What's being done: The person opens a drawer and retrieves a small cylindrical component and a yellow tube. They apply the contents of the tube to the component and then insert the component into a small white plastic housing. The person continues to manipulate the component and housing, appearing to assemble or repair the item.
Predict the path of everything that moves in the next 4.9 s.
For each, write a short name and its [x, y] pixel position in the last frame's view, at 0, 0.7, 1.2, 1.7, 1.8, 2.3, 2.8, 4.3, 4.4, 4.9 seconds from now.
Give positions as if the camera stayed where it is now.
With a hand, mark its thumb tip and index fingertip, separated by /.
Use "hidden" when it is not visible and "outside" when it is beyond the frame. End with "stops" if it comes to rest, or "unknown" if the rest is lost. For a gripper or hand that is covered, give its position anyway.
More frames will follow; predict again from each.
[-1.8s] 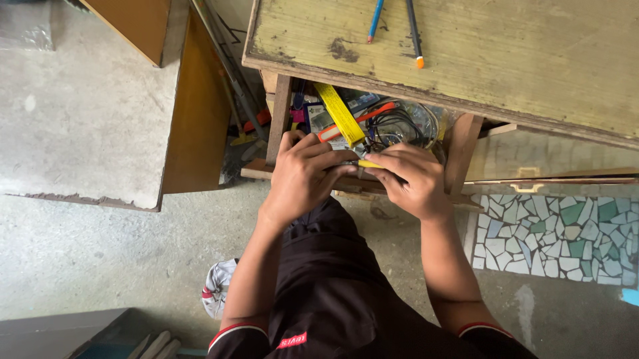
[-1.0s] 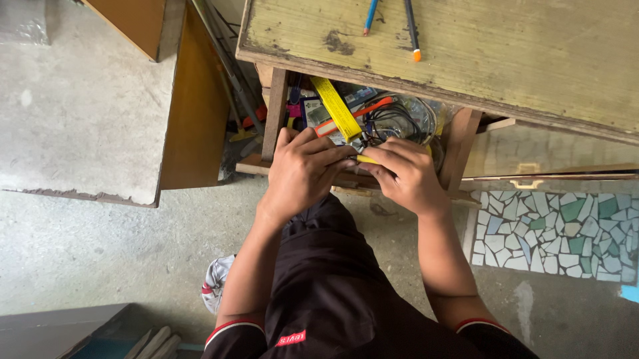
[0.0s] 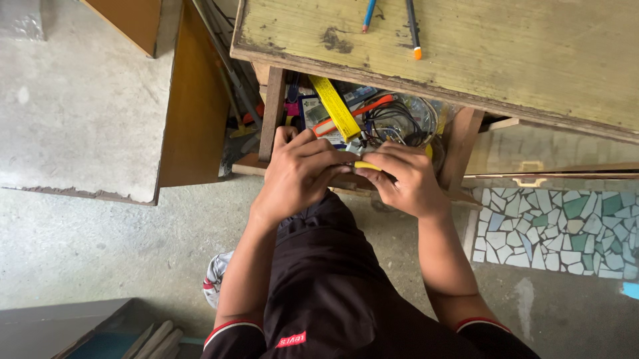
yellow plastic cap: [368, 166] [378, 159] [377, 154] [370, 159] [369, 158] [369, 162] [364, 167] [353, 163] stops
slim black and yellow tube: [343, 165] [336, 155] [338, 156] [334, 159] [334, 159] [331, 160] [331, 165] [326, 165] [327, 164] [332, 168]
left hand: [347, 170]/[354, 156] [340, 163]/[339, 149] [339, 163]/[339, 148] [340, 167]/[343, 151] [340, 167]/[342, 152] [339, 170]/[342, 148] [345, 176]/[346, 160] [345, 171]/[335, 159] [346, 172]/[335, 160] [348, 172]/[342, 160]
right hand: [357, 170]/[363, 161] [367, 160]/[372, 147] [370, 158]/[369, 142] [361, 165]/[371, 152] [360, 166]/[369, 150] [359, 168]/[367, 153] [358, 176]/[364, 163] [365, 166]/[373, 163] [365, 167]/[373, 164] [358, 158]/[362, 154]

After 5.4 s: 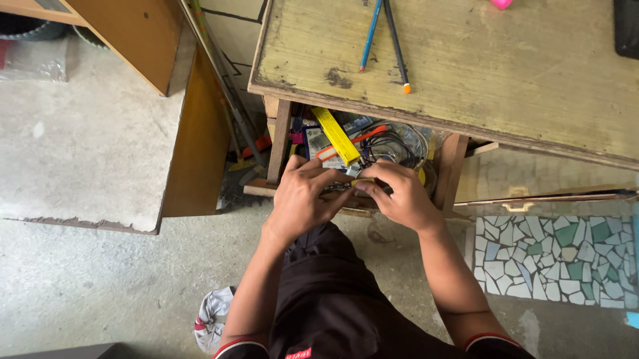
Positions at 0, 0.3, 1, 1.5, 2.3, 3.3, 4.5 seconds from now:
yellow plastic cap: [363, 182] [363, 183] [371, 184] [367, 178] [365, 175] [357, 176] [367, 159]
slim black and yellow tube: [337, 186] [336, 187] [338, 186] [336, 184] [335, 181] [334, 185] [359, 181]
left hand: [351, 193]/[344, 180] [349, 195]/[342, 183] [354, 196]/[346, 180] [351, 192]/[343, 179] [348, 186]/[345, 170] [346, 187]/[343, 172] [364, 179]/[357, 164]
right hand: [357, 186]/[363, 178] [358, 188]/[363, 183] [365, 188]/[371, 179] [375, 177]/[374, 167] [372, 176]/[373, 164] [365, 187]/[378, 161] [354, 208]/[375, 149]

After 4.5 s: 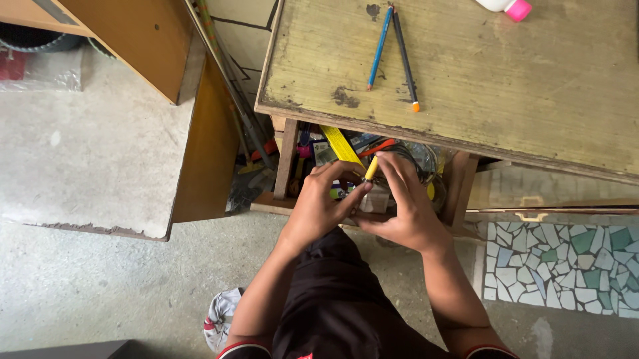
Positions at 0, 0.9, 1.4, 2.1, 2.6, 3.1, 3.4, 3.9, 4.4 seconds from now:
yellow plastic cap: [372, 168] [361, 163] [353, 175] [356, 182] [352, 182] [351, 182] [357, 186] [347, 191] [345, 186]
slim black and yellow tube: [363, 189] [360, 193] [372, 184] [373, 187] [370, 183] [368, 186] [378, 191] [371, 194] [377, 188]
left hand: [369, 187]/[362, 172] [363, 183]/[357, 170] [363, 189]/[354, 168] [367, 190]/[360, 175] [361, 182]/[354, 174] [358, 175]/[350, 176] [370, 195]/[367, 173] [362, 195]/[358, 189] [360, 196]/[358, 181]
right hand: [359, 215]/[380, 158] [362, 208]/[382, 163] [375, 191]/[371, 172] [372, 191]/[370, 176] [372, 191]/[368, 179] [371, 190]/[369, 178] [373, 193]/[373, 175] [368, 197]/[372, 184] [376, 192]/[376, 175]

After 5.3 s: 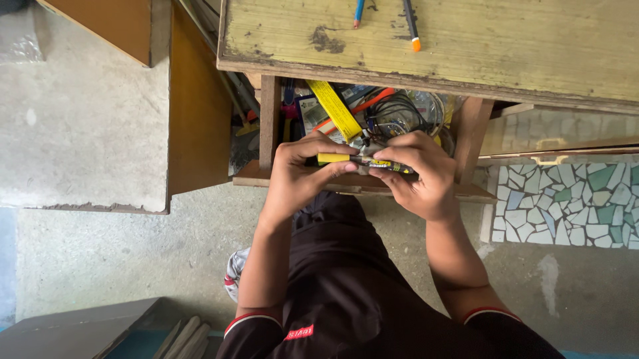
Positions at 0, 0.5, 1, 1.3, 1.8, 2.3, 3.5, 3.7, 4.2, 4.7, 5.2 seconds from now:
yellow plastic cap: [333, 158] [322, 138] [340, 115] [354, 127] [400, 136] [385, 151] [393, 138] [393, 138] [363, 147] [376, 159] [369, 165]
slim black and yellow tube: [382, 165] [365, 144] [356, 149] [354, 161] [387, 168] [381, 180] [386, 169] [387, 168] [388, 153] [394, 153] [388, 158]
left hand: [354, 169]/[353, 150] [344, 145]/[340, 133] [349, 142]/[332, 89] [357, 152]/[351, 106] [387, 167]/[381, 150] [382, 163]/[376, 147] [391, 158]/[382, 149] [390, 156]/[381, 147] [376, 153]/[363, 144] [389, 164]/[385, 154] [382, 163]/[369, 167]
right hand: [367, 167]/[383, 150] [369, 159]/[377, 136] [361, 171]/[366, 138] [345, 184]/[366, 114] [370, 192]/[383, 140] [377, 200]/[383, 145] [377, 188]/[397, 124] [378, 184]/[403, 127] [387, 167]/[392, 132] [394, 154]/[390, 147] [388, 160]/[388, 149]

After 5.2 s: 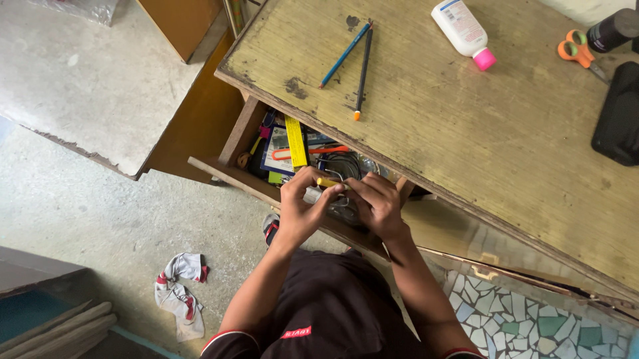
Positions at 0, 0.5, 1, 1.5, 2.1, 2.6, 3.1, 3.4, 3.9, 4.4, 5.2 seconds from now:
slim black and yellow tube: [347, 187] [348, 189] [354, 196] [361, 205] [338, 214] [299, 242] [227, 275] [176, 271] [69, 251] [115, 229] hidden
left hand: [339, 187]/[327, 185] [341, 184]/[329, 188] [326, 173]/[319, 191] [329, 195]/[329, 187] [314, 213]/[315, 198] [285, 232]/[287, 220] [210, 267]/[212, 257] [155, 270]/[156, 263] [49, 255]/[41, 240] [100, 229]/[97, 218] [209, 199]/[214, 198]
right hand: [347, 191]/[349, 179] [346, 192]/[348, 178] [356, 198]/[354, 186] [357, 205]/[361, 193] [347, 225]/[349, 209] [291, 248]/[293, 237] [224, 292]/[220, 270] [191, 282]/[189, 270] [91, 258]/[88, 249] [127, 240]/[126, 234] [227, 231]/[228, 228]

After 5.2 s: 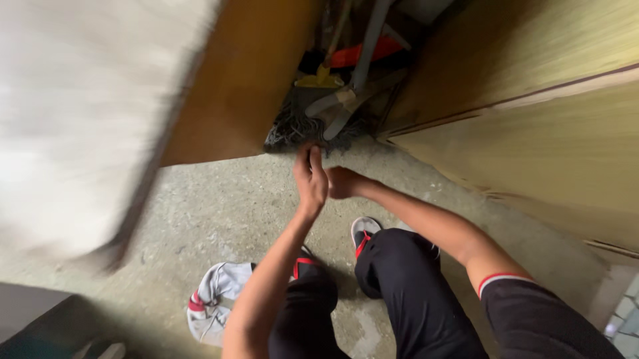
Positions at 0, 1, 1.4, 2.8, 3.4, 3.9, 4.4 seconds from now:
yellow plastic cap: hidden hidden hidden [352, 131] [331, 313] [314, 357] outside
slim black and yellow tube: hidden hidden [287, 113] [328, 154] [294, 300] hidden hidden
left hand: [315, 148]/[318, 145] [280, 102]/[289, 115] [274, 102]/[286, 115] [320, 154]/[333, 148] [325, 298]/[321, 284] [306, 349]/[309, 322] [346, 356]/[357, 331]
right hand: [320, 187]/[317, 181] [319, 98]/[314, 76] [288, 66]/[287, 51] [358, 140]/[347, 134] [328, 348]/[328, 285] outside/[307, 331] outside

